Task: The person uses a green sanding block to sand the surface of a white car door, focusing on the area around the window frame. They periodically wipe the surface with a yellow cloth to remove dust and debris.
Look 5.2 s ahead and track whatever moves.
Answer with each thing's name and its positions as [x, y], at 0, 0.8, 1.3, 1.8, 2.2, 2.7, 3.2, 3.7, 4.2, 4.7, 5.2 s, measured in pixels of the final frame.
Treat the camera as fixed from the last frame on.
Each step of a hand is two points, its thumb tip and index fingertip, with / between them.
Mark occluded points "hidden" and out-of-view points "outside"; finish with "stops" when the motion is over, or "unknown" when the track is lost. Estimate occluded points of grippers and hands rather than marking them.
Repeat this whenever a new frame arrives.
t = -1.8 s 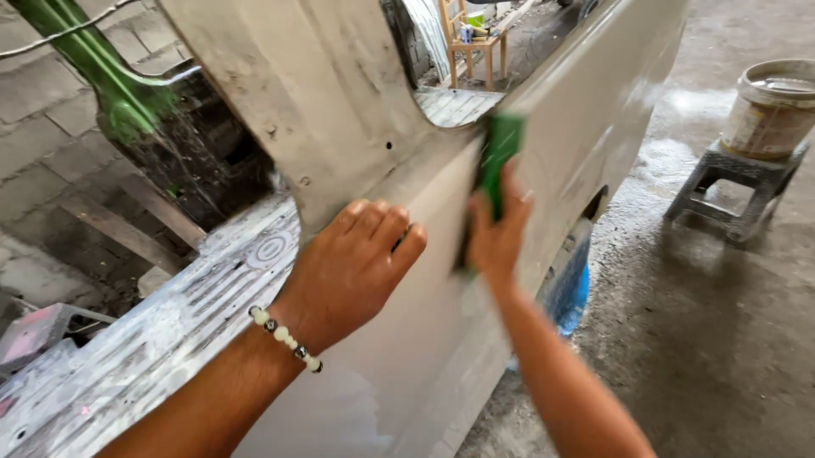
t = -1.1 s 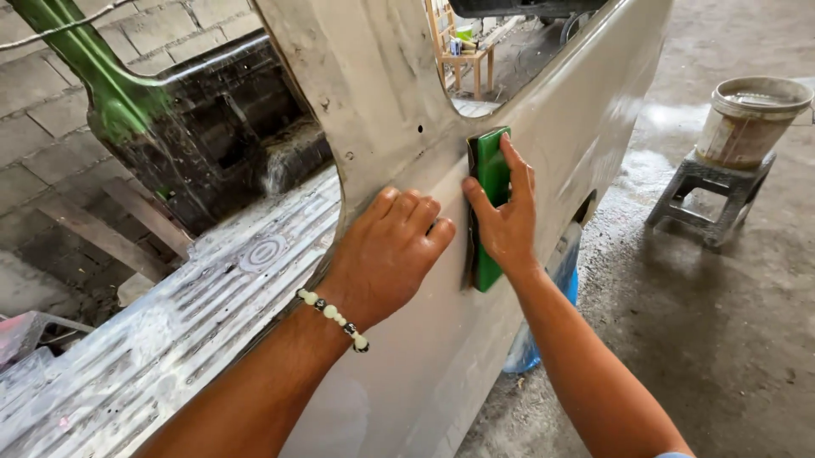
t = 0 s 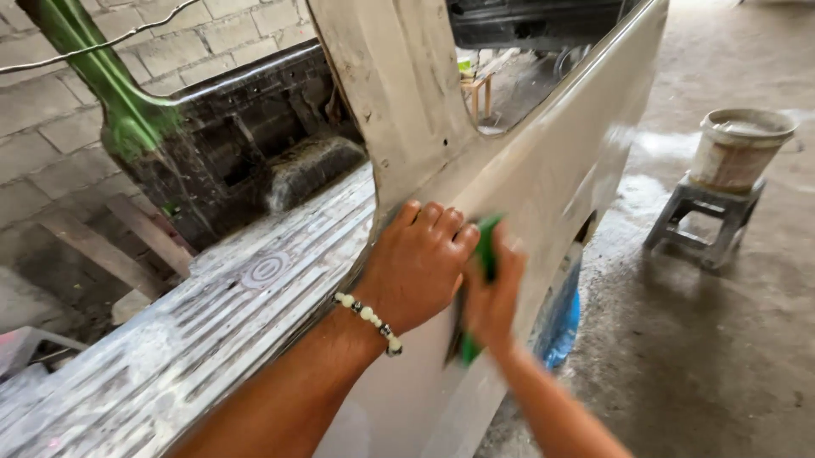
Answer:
green sanding block with sandpaper: [476, 285] [469, 309] [485, 244] [469, 263] [465, 287] [401, 374] [359, 408] [438, 335] [492, 267] [507, 280] [488, 287]
yellow and dark gray sponge cloth: hidden hidden hidden [430, 291] [436, 288] [437, 272] [412, 243] [430, 254] [443, 261] [456, 260] [458, 260]
left hand: [458, 257]/[466, 227] [492, 209]/[497, 191] [495, 188]/[494, 170] [421, 289]/[437, 265] [431, 301]/[444, 254] [441, 289]/[444, 239] [432, 239]/[423, 207] [443, 263]/[438, 223] [445, 276]/[453, 239] [457, 274]/[462, 232] [455, 270]/[463, 233]
right hand: [480, 241]/[505, 210] [454, 289]/[484, 250] [486, 200]/[517, 180] [463, 240]/[495, 214] [462, 261]/[491, 239] [403, 334]/[434, 303] [365, 370]/[401, 330] [436, 305]/[468, 274] [486, 245]/[511, 229] [508, 263]/[528, 253] [486, 272]/[512, 254]

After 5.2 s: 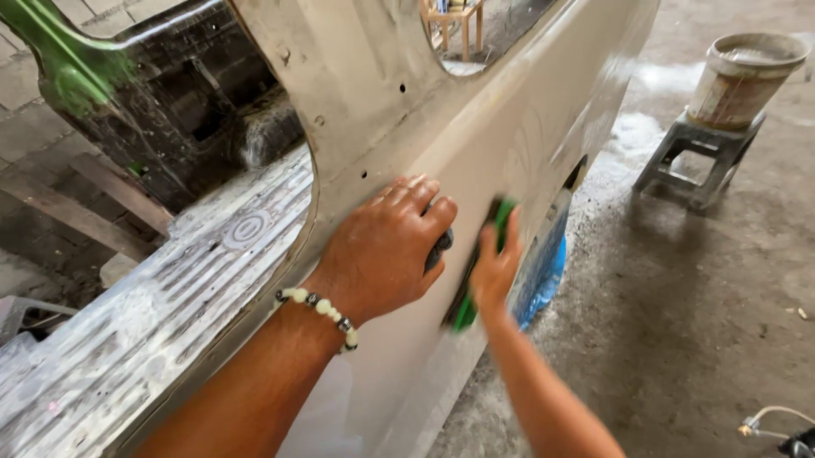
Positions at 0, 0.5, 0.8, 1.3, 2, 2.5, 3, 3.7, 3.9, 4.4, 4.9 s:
green sanding block with sandpaper: [480, 263] [471, 303] [491, 266] [487, 253] [499, 202] [549, 186] [555, 156] [558, 161] [548, 170] [501, 220] [538, 201]
yellow and dark gray sponge cloth: [439, 246] [444, 251] [453, 239] [459, 217] [477, 224] hidden hidden hidden hidden hidden [530, 164]
left hand: [437, 257]/[444, 214] [445, 258]/[450, 211] [449, 255]/[457, 213] [471, 226]/[463, 183] [476, 242]/[478, 196] [545, 131]/[540, 120] [550, 120]/[553, 101] [581, 67]/[585, 45] [558, 82]/[564, 56] [524, 157]/[527, 140] [529, 170]/[536, 137]
right hand: [477, 248]/[506, 227] [483, 259]/[508, 239] [483, 251]/[509, 232] [478, 226]/[508, 193] [491, 179]/[520, 144] [529, 180]/[562, 140] [536, 150]/[572, 115] [545, 148]/[576, 117] [548, 150]/[581, 120] [557, 137]/[557, 118] [535, 179]/[563, 147]

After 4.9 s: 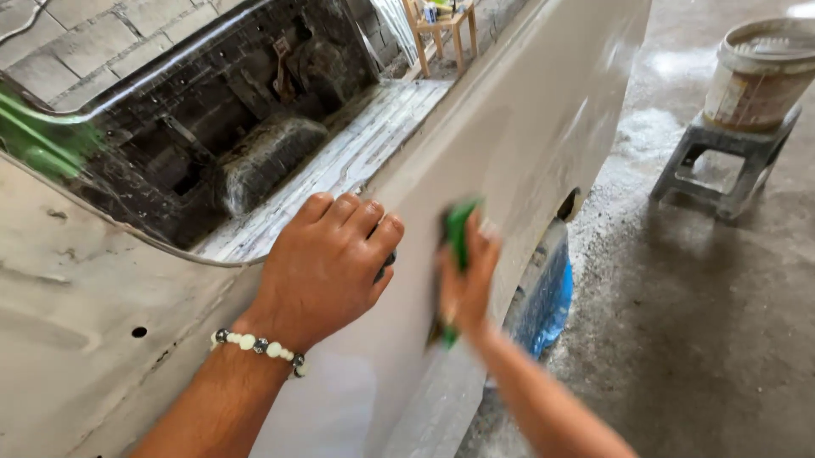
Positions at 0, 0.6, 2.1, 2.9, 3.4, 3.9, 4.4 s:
green sanding block with sandpaper: [452, 270] [495, 251] [485, 315] [545, 345] [545, 365] [546, 396] [563, 404]
yellow and dark gray sponge cloth: [386, 261] [403, 251] [406, 199] [520, 330] [486, 360] [373, 367] [381, 293]
left hand: [389, 266]/[391, 226] [399, 262]/[401, 227] [472, 225]/[466, 186] [562, 351]/[502, 282] [506, 365]/[487, 334] [370, 337]/[352, 342] [447, 310]/[443, 287]
right hand: [451, 241]/[479, 203] [487, 239]/[516, 221] [492, 271]/[509, 238] [542, 280]/[510, 277] [543, 305]/[509, 294] [536, 341]/[510, 316] [552, 346]/[528, 323]

